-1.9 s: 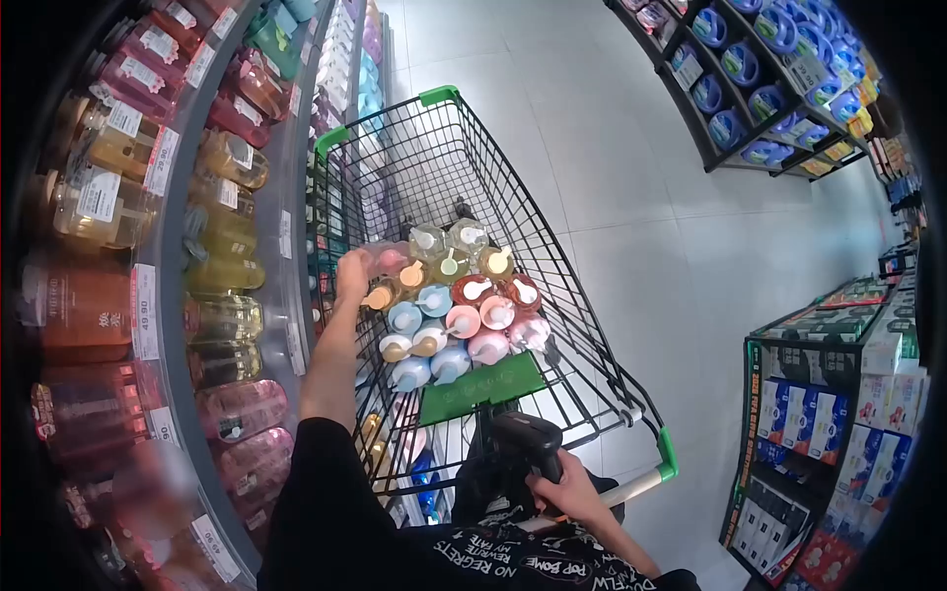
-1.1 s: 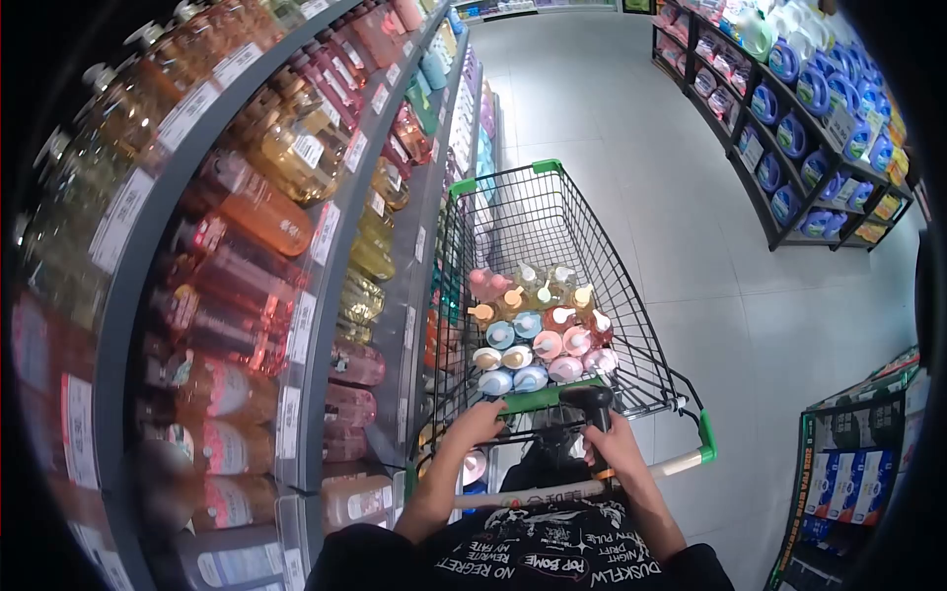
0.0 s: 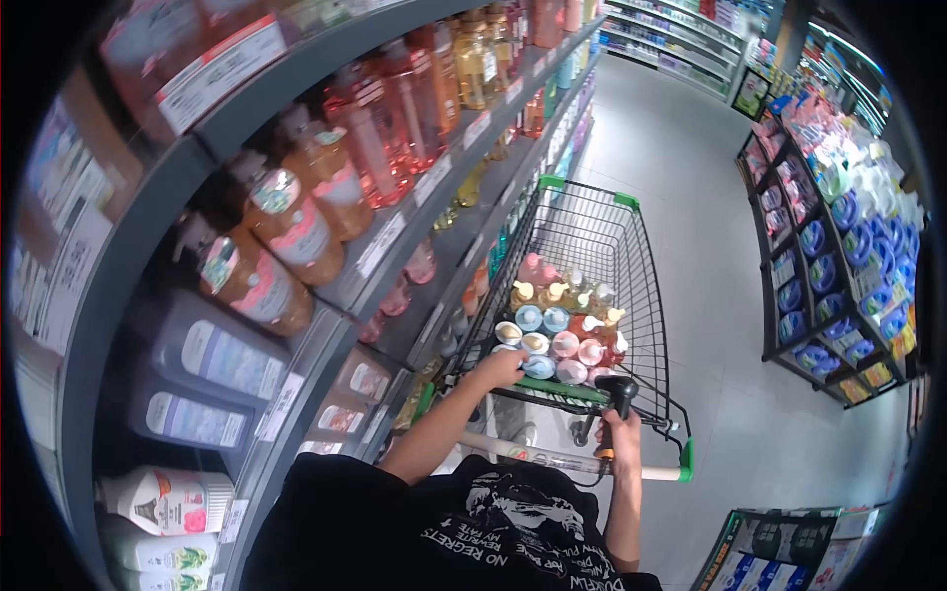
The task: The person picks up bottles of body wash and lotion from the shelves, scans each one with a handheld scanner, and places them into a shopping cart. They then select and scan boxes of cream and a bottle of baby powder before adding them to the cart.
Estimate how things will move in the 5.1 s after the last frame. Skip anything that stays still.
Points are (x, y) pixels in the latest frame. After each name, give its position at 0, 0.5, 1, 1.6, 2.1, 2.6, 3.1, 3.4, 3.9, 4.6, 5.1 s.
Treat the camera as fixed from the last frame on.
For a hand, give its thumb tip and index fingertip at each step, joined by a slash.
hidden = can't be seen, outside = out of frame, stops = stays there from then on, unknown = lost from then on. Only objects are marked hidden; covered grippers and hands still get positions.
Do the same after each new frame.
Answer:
wire shopping cart with green corners: (570, 313) (550, 347) (542, 376) (525, 406) (523, 427) (507, 465) (522, 477) stops
black and orange handheld scanner: (617, 403) (592, 452) (571, 499) (517, 526) (506, 545) (489, 570) (478, 583) (473, 579) (481, 576) (484, 583) (501, 584)
large lavender pump bottle: (185, 417) (185, 417) (185, 417) (185, 417) (185, 417) (185, 417) (185, 417) (200, 427) (211, 352) (205, 462) outside
left hand: (521, 375)/(525, 363) (511, 417)/(517, 401) (486, 449)/(491, 437) (462, 478)/(467, 461) (449, 500)/(453, 483) (444, 545)/(444, 540) (396, 547)/(387, 527) (213, 474)/(163, 455) (151, 306)/(140, 297) (203, 458)/(175, 459) outside
right hand: (607, 412)/(607, 415) (588, 457)/(588, 455) (567, 505)/(566, 500) (511, 535)/(508, 526) (501, 555)/(495, 548) (487, 576)/(484, 570) (468, 589)/(467, 587) (465, 586)/(467, 581) (470, 582)/(470, 582) outside/(471, 587) (496, 588)/(489, 584)

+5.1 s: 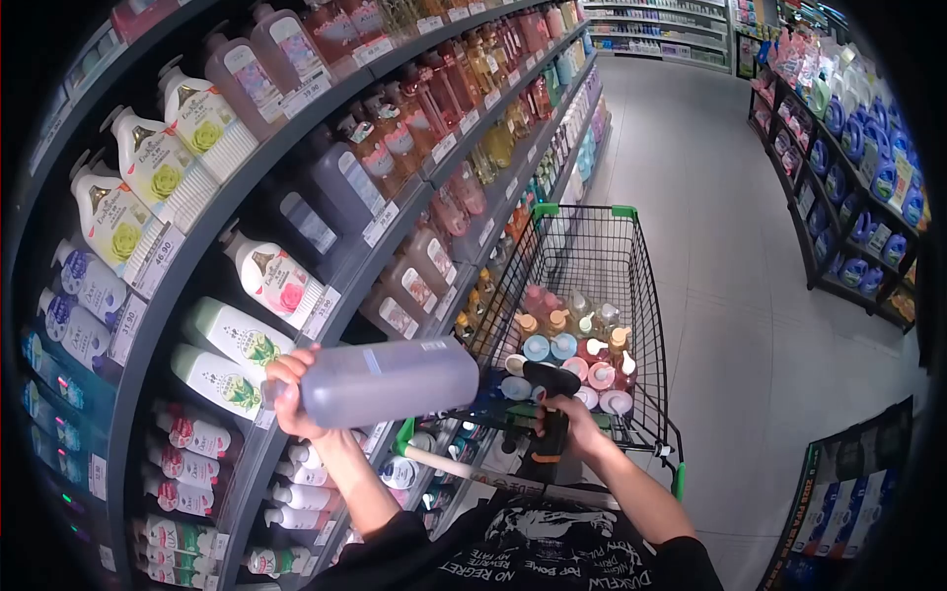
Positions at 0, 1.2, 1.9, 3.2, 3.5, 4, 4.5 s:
black and orange handheld scanner: (555, 396) (628, 414) (620, 411) (617, 415) (611, 424) (614, 420) (572, 441)
large lavender pump bottle: (382, 381) (527, 371) (520, 368) (525, 375) stops
large lavender pump bottle: (348, 185) (348, 185) (348, 185) (338, 201) (325, 225) (407, 425) (426, 431)
left hand: (289, 392)/(295, 384) (550, 369)/(549, 362) (556, 375)/(557, 362) (311, 162)/(304, 175) (296, 212)/(288, 214) (328, 408)/(325, 404) (411, 434)/(405, 425)
right hand: (549, 399)/(542, 401) (625, 409)/(615, 412) (616, 408)/(610, 411) (612, 415)/(607, 418) (603, 423)/(599, 424) (609, 426)/(597, 419) (575, 443)/(558, 455)

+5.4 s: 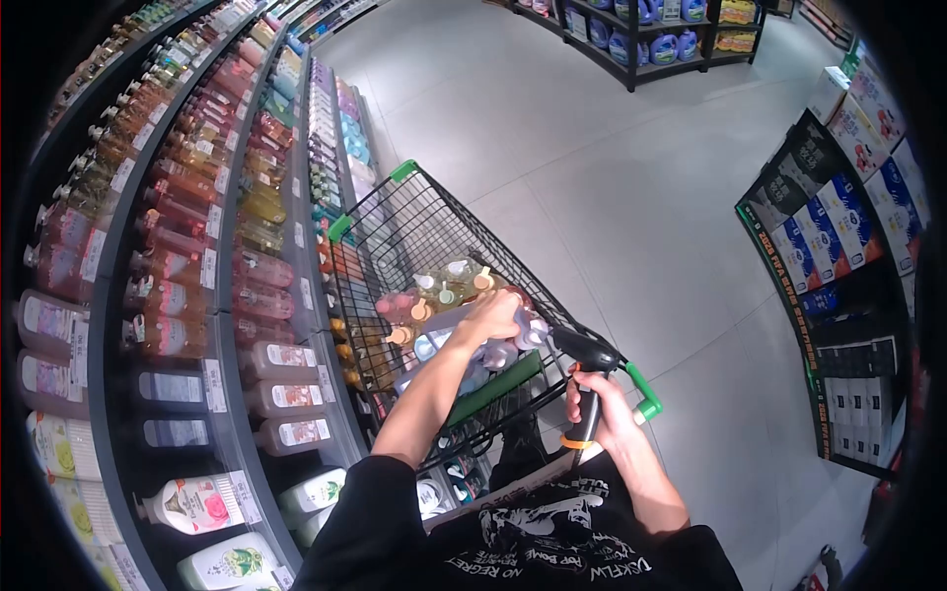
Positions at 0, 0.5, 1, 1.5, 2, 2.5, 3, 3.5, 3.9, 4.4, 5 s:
wire shopping cart with green corners: (459, 318) (459, 318) (455, 327) (461, 336) (469, 379) (479, 412) (485, 428) stops
black and orange handheld scanner: (589, 369) (586, 366) (571, 381) (569, 404) (524, 491) (513, 546) (519, 565) (518, 573) (524, 570) (538, 584) (541, 578)
large lavender pump bottle: (471, 322) (477, 321) (517, 438) stops
white and pink pump bottle: hidden hidden (358, 560) (358, 560) (358, 560) (358, 560) (355, 557) (362, 543) (357, 560) outside (425, 571)
left hand: (515, 327)/(515, 315) (538, 323)/(535, 304) (460, 431)/(454, 420) (466, 430)/(458, 418) (466, 481)/(457, 460) (446, 513)/(435, 499) (362, 574)/(345, 589) (340, 553)/(322, 556) (359, 585)/(341, 583) outside outside
right hand: (579, 374)/(573, 374) (577, 375)/(574, 375) (559, 389)/(559, 386) (559, 408)/(559, 409) (523, 496)/(519, 491) (515, 550)/(510, 545) (522, 569)/(516, 565) (520, 578)/(516, 573) (521, 575)/(516, 569) (538, 590)/(529, 584) (542, 578)/(532, 581)

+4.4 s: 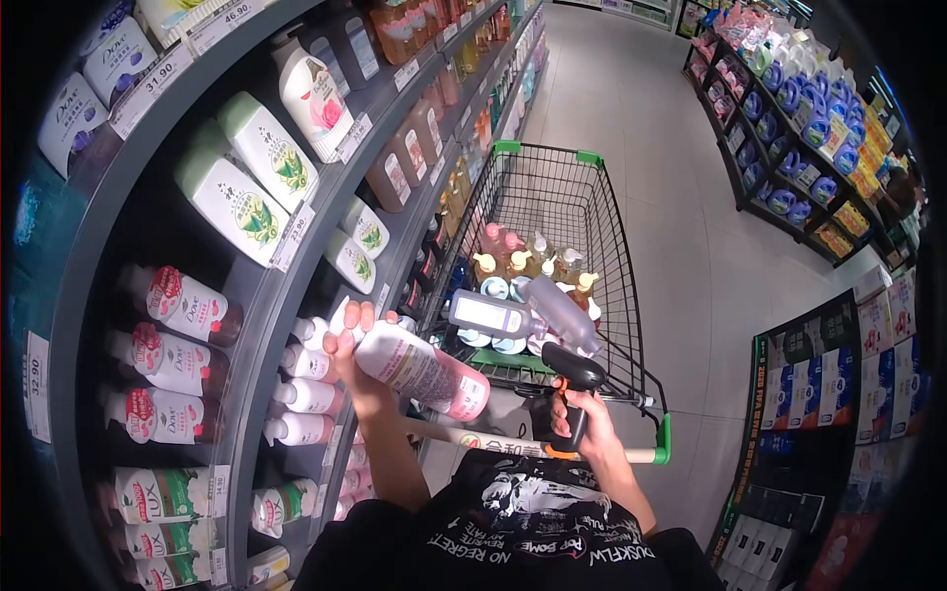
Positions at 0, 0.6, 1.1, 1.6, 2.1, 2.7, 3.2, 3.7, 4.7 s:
black and orange handheld scanner: (574, 384) (586, 373) (596, 375) (598, 376) (592, 375) (595, 378) (593, 379) (554, 406) (640, 382)
white and pink pump bottle: (417, 369) (450, 327) (487, 327) (474, 342) stops
white and pink pump bottle: (317, 334) (317, 334) (317, 334) (317, 334) (325, 339) (334, 320) (395, 328) (400, 408) (573, 333)
left hand: (351, 334)/(338, 355) (436, 307)/(441, 322) (502, 343)/(504, 345) (486, 348)/(499, 346) (330, 356)/(306, 341) (349, 312)/(348, 304) (380, 334)/(355, 328) (345, 417)/(331, 398) (584, 356)/(594, 346)
right hand: (571, 392)/(559, 387) (589, 372)/(571, 377) (591, 376)/(583, 380) (592, 377)/(584, 378) (589, 376)/(583, 377) (591, 379)/(587, 377) (589, 387)/(579, 382) (560, 410)/(530, 416) (641, 381)/(629, 379)

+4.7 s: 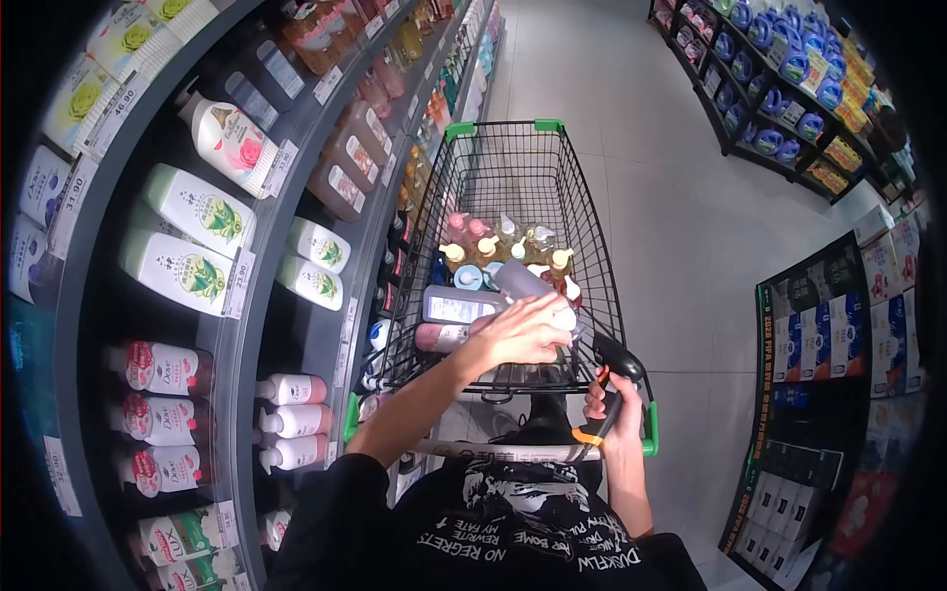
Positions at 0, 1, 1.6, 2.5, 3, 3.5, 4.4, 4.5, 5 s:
black and orange handheld scanner: (614, 375) (550, 373) (510, 391) (512, 404) (472, 461) (535, 408) (574, 395) (570, 393) (563, 395)
white and pink pump bottle: (536, 328) (527, 350) stops
white and red Dove bottle: (163, 468) (163, 468) (156, 467) (242, 508) (326, 492) (346, 416) (466, 285) (458, 280) (457, 280)
left hand: (549, 353)/(558, 342) (354, 394)/(354, 377) (139, 467)/(134, 489) (190, 566)/(187, 555) (291, 548)/(288, 527) (324, 431)/(322, 413) (482, 305)/(477, 279) (465, 310)/(462, 282) (253, 375)/(234, 356)
right hand: (615, 374)/(602, 373) (553, 376)/(542, 374) (507, 394)/(501, 391) (507, 412)/(499, 407) (475, 469)/(454, 470) (538, 416)/(517, 413) (568, 400)/(556, 395) (567, 398)/(557, 394) (559, 400)/(550, 398)

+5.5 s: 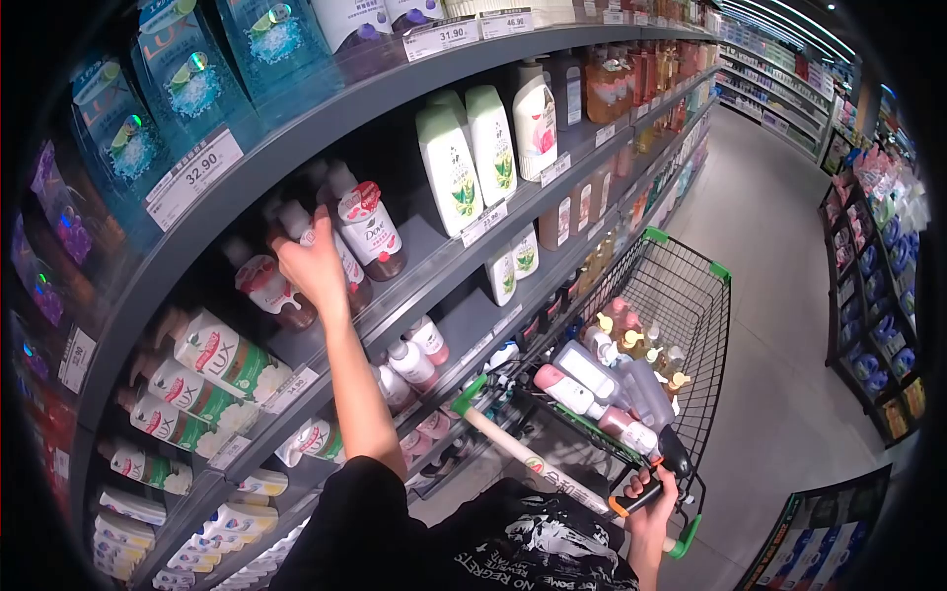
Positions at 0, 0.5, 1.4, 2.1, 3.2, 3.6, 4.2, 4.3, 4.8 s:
wire shopping cart with green corners: (629, 369) (629, 369) (629, 369) (629, 369) (611, 385) (593, 401) (557, 442) (558, 443) (545, 460)
black and orange handheld scanner: (666, 464) (666, 464) (679, 451) (691, 476) (654, 487) (626, 520) (571, 564) (552, 558) (464, 534)
white and red Dove bottle: (326, 257) (336, 312) (616, 387) (634, 390) (507, 405) (507, 405) (507, 405) (507, 405) hidden
left hand: (319, 208)/(282, 222) (265, 331)/(277, 337) (567, 434)/(558, 422) (638, 434)/(650, 417) (561, 435)/(562, 428) (533, 463)/(537, 453) (453, 470)/(456, 459) (441, 470)/(442, 461) (422, 482)/(421, 476)
right hand: (663, 467)/(657, 461) (664, 469)/(658, 460) (678, 457)/(662, 450) (686, 475)/(680, 470) (651, 485)/(646, 488) (623, 519)/(618, 520) (569, 566)/(566, 561) (549, 560)/(547, 554) (456, 543)/(457, 529)

